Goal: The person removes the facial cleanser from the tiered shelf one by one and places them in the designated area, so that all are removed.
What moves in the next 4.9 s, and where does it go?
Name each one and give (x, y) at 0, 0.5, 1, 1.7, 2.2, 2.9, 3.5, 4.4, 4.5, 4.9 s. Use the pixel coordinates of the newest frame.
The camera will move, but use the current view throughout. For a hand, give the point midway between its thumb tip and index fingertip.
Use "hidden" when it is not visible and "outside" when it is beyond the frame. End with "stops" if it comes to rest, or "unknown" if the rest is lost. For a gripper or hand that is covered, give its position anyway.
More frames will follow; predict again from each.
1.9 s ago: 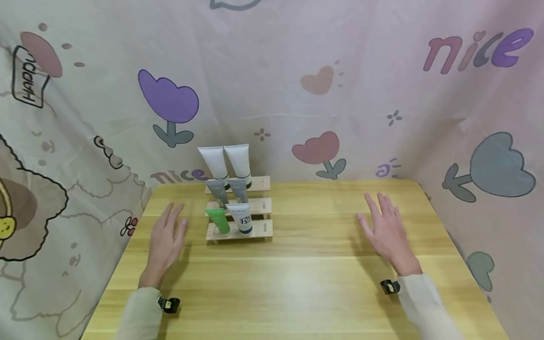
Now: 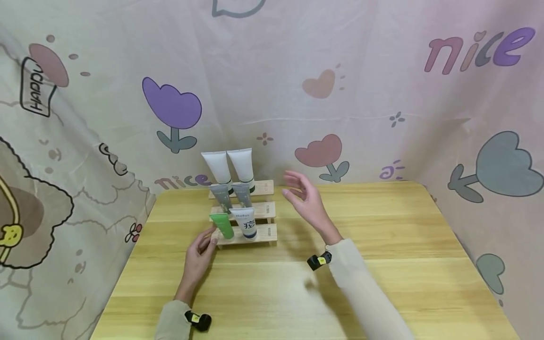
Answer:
white cleanser tube with green cap: (244, 169) (244, 169) (244, 169) (243, 169) (244, 169) (255, 171) (270, 180) (287, 199) (289, 199) (292, 202)
right hand: (279, 182) (263, 174) (249, 164) (242, 169) (241, 171) (252, 171) (271, 177) (290, 197) stops

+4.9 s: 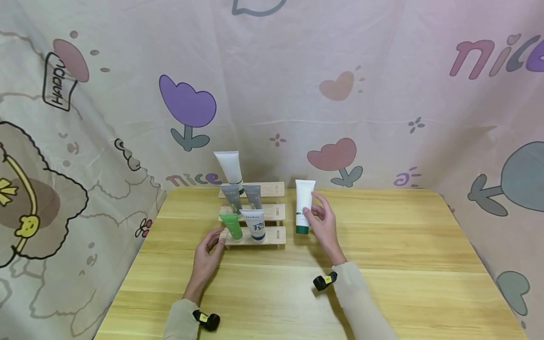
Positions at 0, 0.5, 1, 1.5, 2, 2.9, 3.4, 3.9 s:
right hand: (303, 202) (304, 200) (299, 201) (300, 204) (308, 204) (311, 193) (289, 181) (268, 174)

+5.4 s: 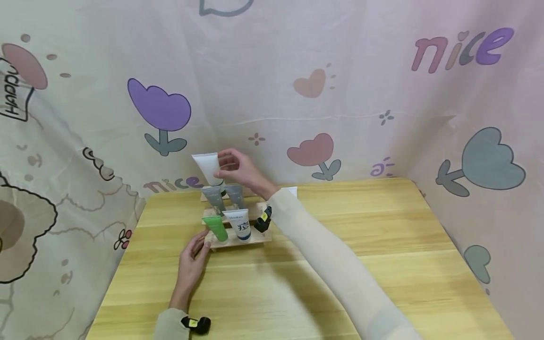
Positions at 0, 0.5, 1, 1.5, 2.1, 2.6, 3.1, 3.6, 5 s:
white cleanser tube with green cap: (211, 171) (210, 172) (211, 172) (215, 171) (230, 164) (255, 165) (264, 174) (275, 180) (305, 193)
right hand: (209, 165) (206, 169) (206, 170) (210, 168) (227, 157) (252, 153) (261, 163) (272, 172) (305, 188)

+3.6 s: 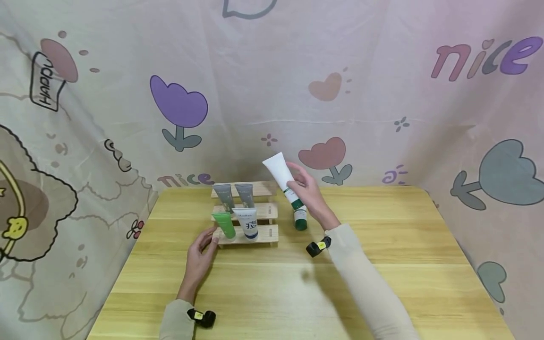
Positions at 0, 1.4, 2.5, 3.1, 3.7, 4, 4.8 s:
white cleanser tube with green cap: (285, 180) (314, 196) (323, 206) stops
right hand: (282, 172) (314, 190) (322, 200) (318, 201) (320, 203) (322, 201) (301, 198)

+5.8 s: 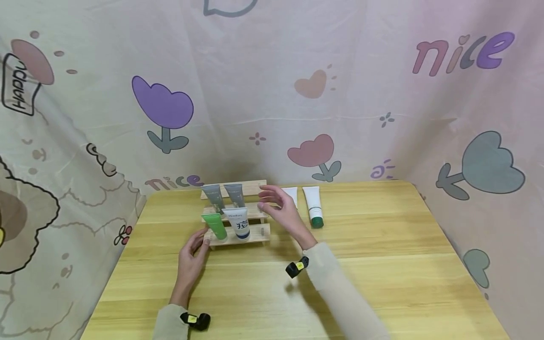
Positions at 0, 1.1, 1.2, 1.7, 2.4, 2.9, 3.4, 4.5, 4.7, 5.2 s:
gray cleanser tube with white cap: (236, 196) (236, 197) (236, 197) (238, 195) (257, 191) (266, 196) (277, 198) (306, 207) (318, 205) (329, 203)
right hand: (254, 196) (235, 199) (234, 200) (234, 198) (253, 193) (265, 193) (275, 197) (306, 208) (318, 207) (329, 203)

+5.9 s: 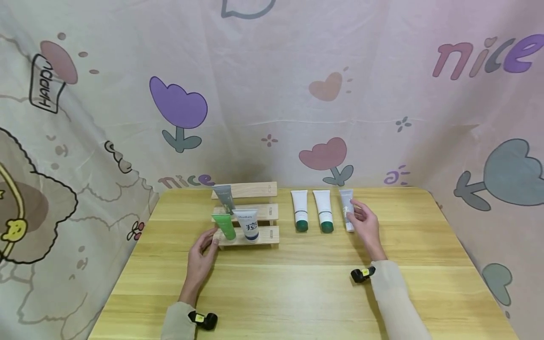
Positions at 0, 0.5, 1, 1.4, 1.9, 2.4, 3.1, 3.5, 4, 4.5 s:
right hand: (346, 208) (343, 206) (344, 207) (347, 207) (349, 204) (335, 203) (301, 206) (281, 205) (262, 194) (236, 187)

